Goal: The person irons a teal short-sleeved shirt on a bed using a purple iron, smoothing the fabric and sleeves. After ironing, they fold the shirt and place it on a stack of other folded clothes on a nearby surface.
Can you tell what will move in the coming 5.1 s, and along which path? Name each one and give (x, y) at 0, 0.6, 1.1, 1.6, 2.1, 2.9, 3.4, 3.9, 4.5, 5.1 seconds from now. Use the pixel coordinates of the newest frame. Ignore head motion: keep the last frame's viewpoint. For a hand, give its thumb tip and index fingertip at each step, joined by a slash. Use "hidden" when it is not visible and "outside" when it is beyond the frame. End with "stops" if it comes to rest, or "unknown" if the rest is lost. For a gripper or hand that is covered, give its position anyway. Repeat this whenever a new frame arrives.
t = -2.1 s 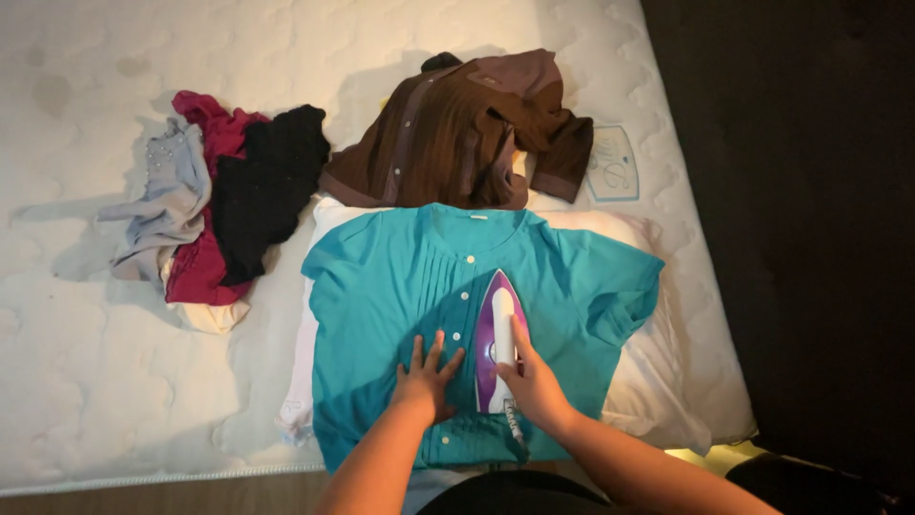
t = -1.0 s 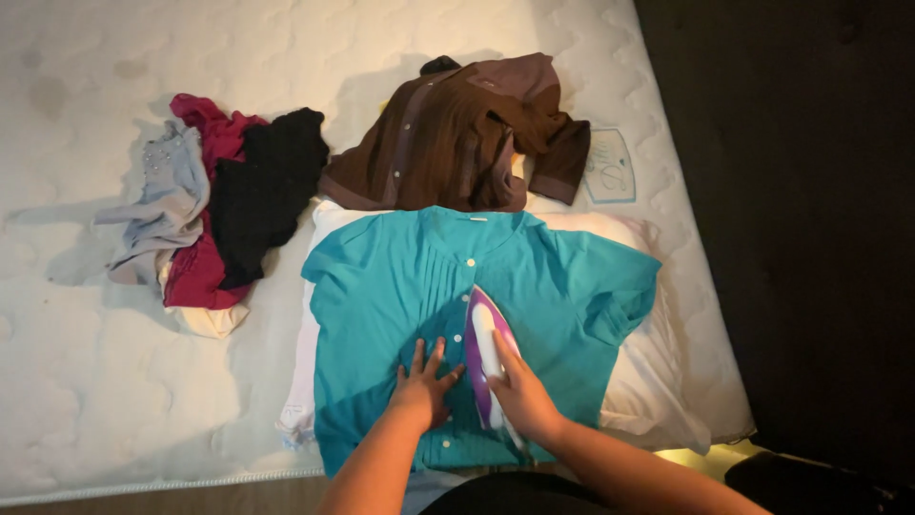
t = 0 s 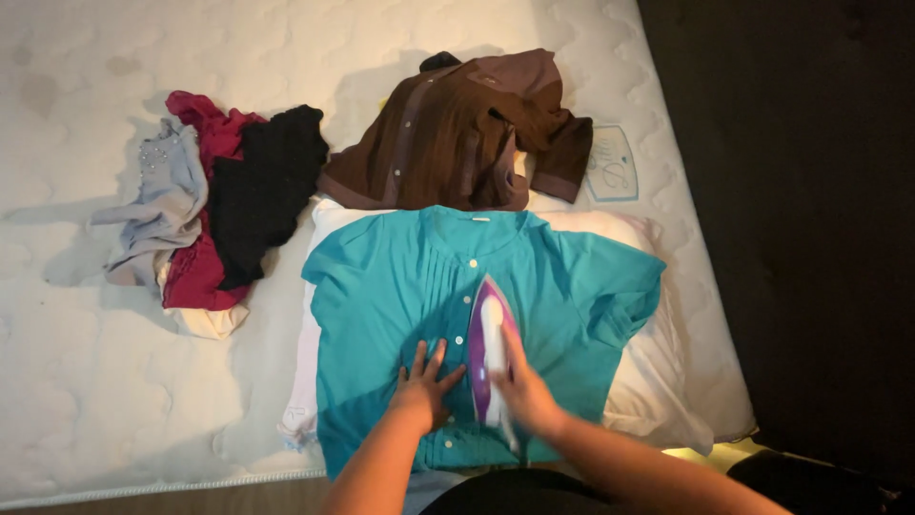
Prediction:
purple and white iron: (493, 348) (493, 340) (490, 322) (489, 315) (487, 314) (497, 340) (527, 335) (517, 303) (526, 339) (528, 368)
right hand: (495, 368)/(507, 324) (491, 356)/(505, 314) (490, 320)/(504, 285) (491, 310)/(501, 278) (488, 313)/(499, 278) (495, 349)/(506, 307) (529, 338)/(544, 297) (514, 300)/(534, 265) (524, 335)/(542, 300) (527, 370)/(544, 331)

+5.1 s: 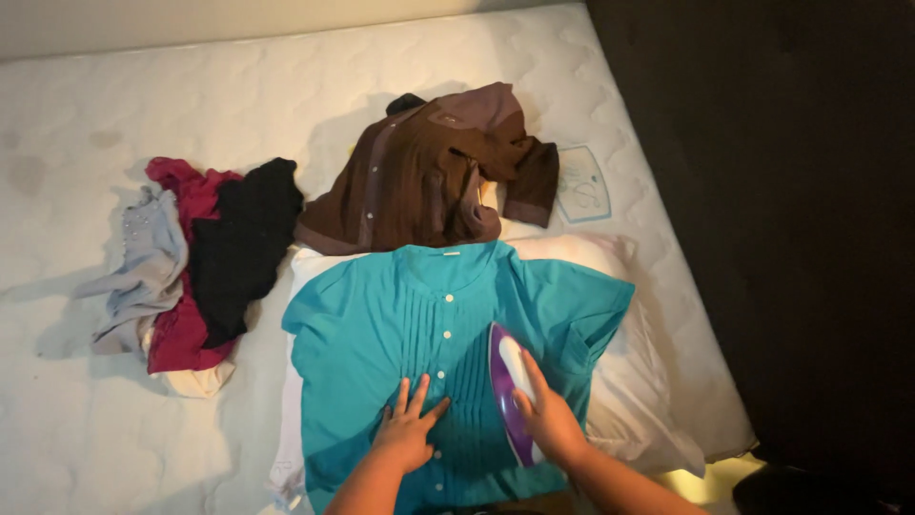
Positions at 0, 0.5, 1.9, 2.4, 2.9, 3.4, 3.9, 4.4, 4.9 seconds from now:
purple and white iron: (513, 391) (499, 346) outside (824, 497) (838, 334) (794, 342) (737, 403) stops
teal short-sleeved shirt: (445, 372) (445, 372) (445, 372) (445, 372) (445, 372) (445, 372) (428, 328) (404, 396) outside
left hand: (434, 455)/(449, 402) (437, 453)/(448, 397) (526, 479)/(527, 466) (646, 463)/(653, 450) (684, 379)/(678, 369) (648, 397)/(664, 377) (499, 390)/(498, 387) (252, 281)/(277, 270) (290, 476)/(326, 434)
right hand: (514, 392)/(527, 351) (490, 341)/(506, 303) (529, 479)/(533, 458) (652, 465)/(671, 442) (660, 378)/(678, 359) (663, 390)/(668, 376) (597, 445)/(603, 427) (544, 393)/(532, 378) (679, 411)/(625, 385)

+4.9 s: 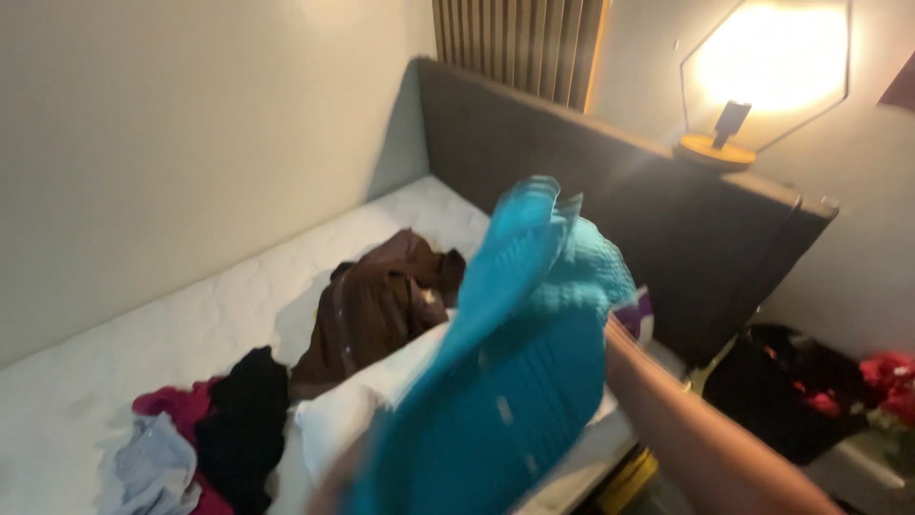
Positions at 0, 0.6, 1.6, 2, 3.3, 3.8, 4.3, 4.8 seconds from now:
purple and white iron: (636, 316) (636, 316) (636, 316) (636, 316) (636, 316) (638, 335) (659, 335) (546, 417)
teal short-sleeved shirt: (500, 372) (537, 433) (492, 464) (476, 464) (473, 434) stops
left hand: (411, 448)/(420, 418) (463, 427)/(468, 400) (379, 432)/(370, 439) (404, 500)/(392, 500) (492, 484)/(471, 447) (573, 448)/(567, 416) (596, 411)/(584, 383) (494, 463)/(480, 427)
right hand: (577, 279)/(555, 288) (641, 360)/(605, 357) (547, 343)/(540, 339) (548, 423)/(544, 384) (565, 412)/(559, 374) (649, 372)/(661, 361) (669, 377)/(669, 373) (548, 437)/(543, 426)

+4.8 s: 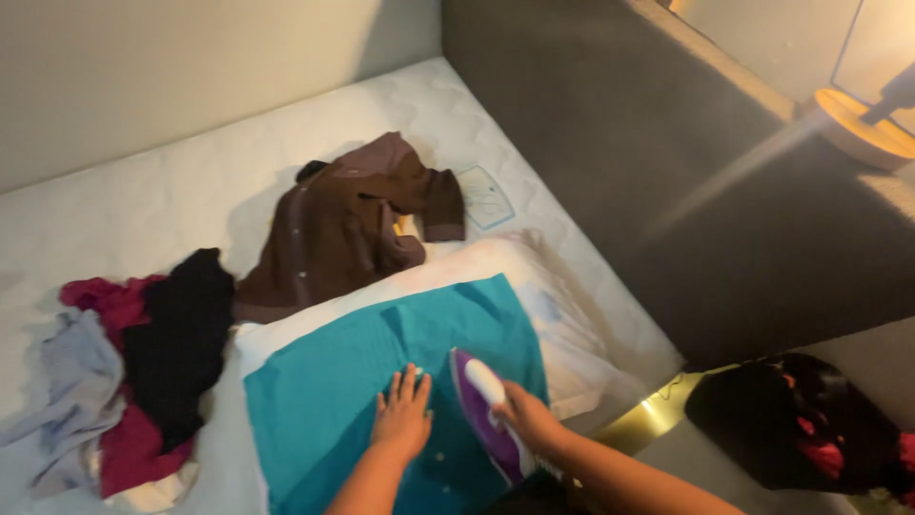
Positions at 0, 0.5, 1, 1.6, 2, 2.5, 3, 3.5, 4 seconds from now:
purple and white iron: (489, 411) (464, 384) (449, 344) (448, 387) (446, 372) (507, 408) (476, 343) (530, 347) (504, 366)
left hand: (430, 416)/(425, 375) (407, 450)/(411, 404) (416, 461)/(412, 404) (414, 459)/(411, 405) (418, 460)/(413, 403) (453, 451)/(457, 413) (450, 456)/(453, 414) (453, 478)/(451, 414) (451, 478)/(450, 417)
right hand: (493, 406)/(493, 390) (474, 383)/(472, 347) (454, 331)/(461, 304) (457, 383)/(465, 345) (468, 387)/(474, 342) (531, 442)/(531, 403) (488, 366)/(491, 336) (542, 367)/(547, 338) (522, 393)/(520, 372)

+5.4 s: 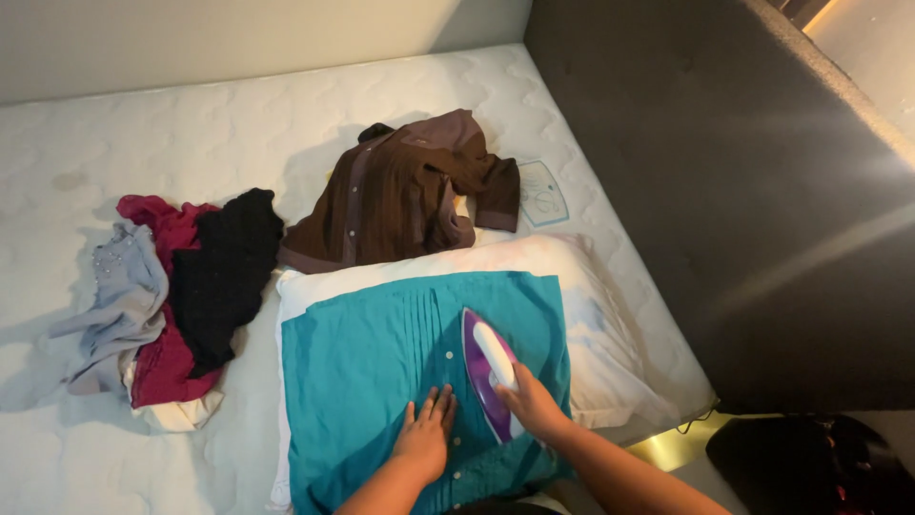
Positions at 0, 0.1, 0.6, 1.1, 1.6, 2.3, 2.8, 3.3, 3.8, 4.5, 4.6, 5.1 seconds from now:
purple and white iron: (490, 372) (490, 365) (488, 361) (492, 383) (509, 437) (468, 488) (444, 407) (427, 339) (435, 400) (418, 460) (407, 466) (367, 423)
teal short-sleeved shirt: (429, 383) (429, 383) (429, 383) (429, 383) (429, 383) (429, 383) (429, 383) (429, 383) (429, 383) (449, 384) (448, 384) (441, 389)
left hand: (444, 437)/(452, 397) (445, 440)/(451, 398) (433, 445)/(449, 405) (429, 452)/(448, 413) (425, 462)/(448, 421) (399, 444)/(402, 396) (411, 391)/(413, 349) (405, 355)/(405, 320) (386, 362)/(387, 330) (339, 438)/(333, 432) (348, 442)/(338, 435) (345, 385)/(345, 391)
right hand: (498, 389)/(503, 372) (496, 383)/(504, 365) (494, 376)/(501, 363) (500, 403)/(507, 388) (514, 455)/(521, 424) outside/(476, 479) (444, 421)/(461, 405) (425, 340)/(448, 336) (438, 405)/(451, 400) (419, 465)/(433, 452) (412, 468)/(424, 452) (365, 437)/(388, 423)

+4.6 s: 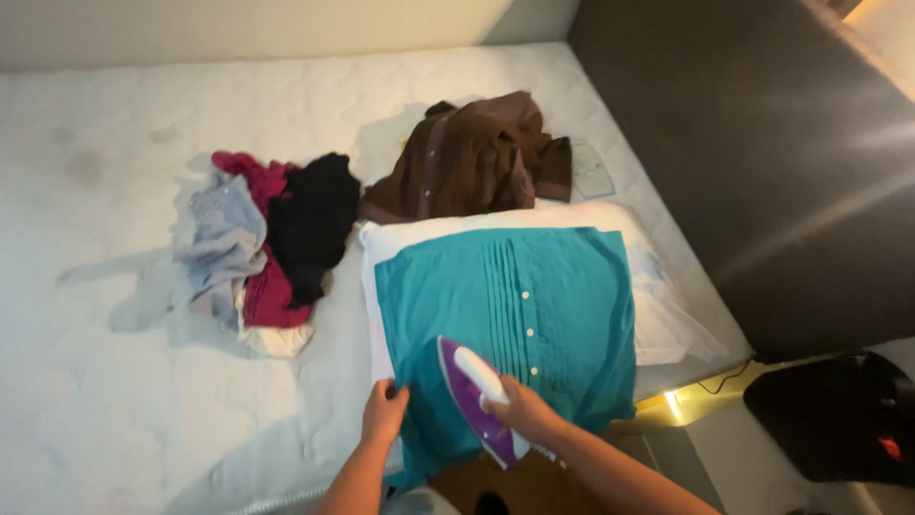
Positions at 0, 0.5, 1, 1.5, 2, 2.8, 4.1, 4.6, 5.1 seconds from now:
purple and white iron: (478, 399) (437, 362) (422, 330) (410, 303) (475, 358) (477, 369) (478, 305) stops
teal short-sleeved shirt: (508, 335) (505, 339) (504, 335) (508, 331) (496, 316) stops
left hand: (405, 388)/(393, 383) (404, 336)/(400, 343) (403, 295)/(401, 297) (388, 297)/(389, 298) (436, 340)/(439, 321) (437, 345)/(437, 306) stops
right hand: (486, 398)/(490, 390) (438, 373)/(455, 364) (422, 339)/(441, 333) (401, 322)/(426, 312) (475, 368)/(501, 358) (477, 368)/(494, 375) (477, 301)/(496, 304) stops

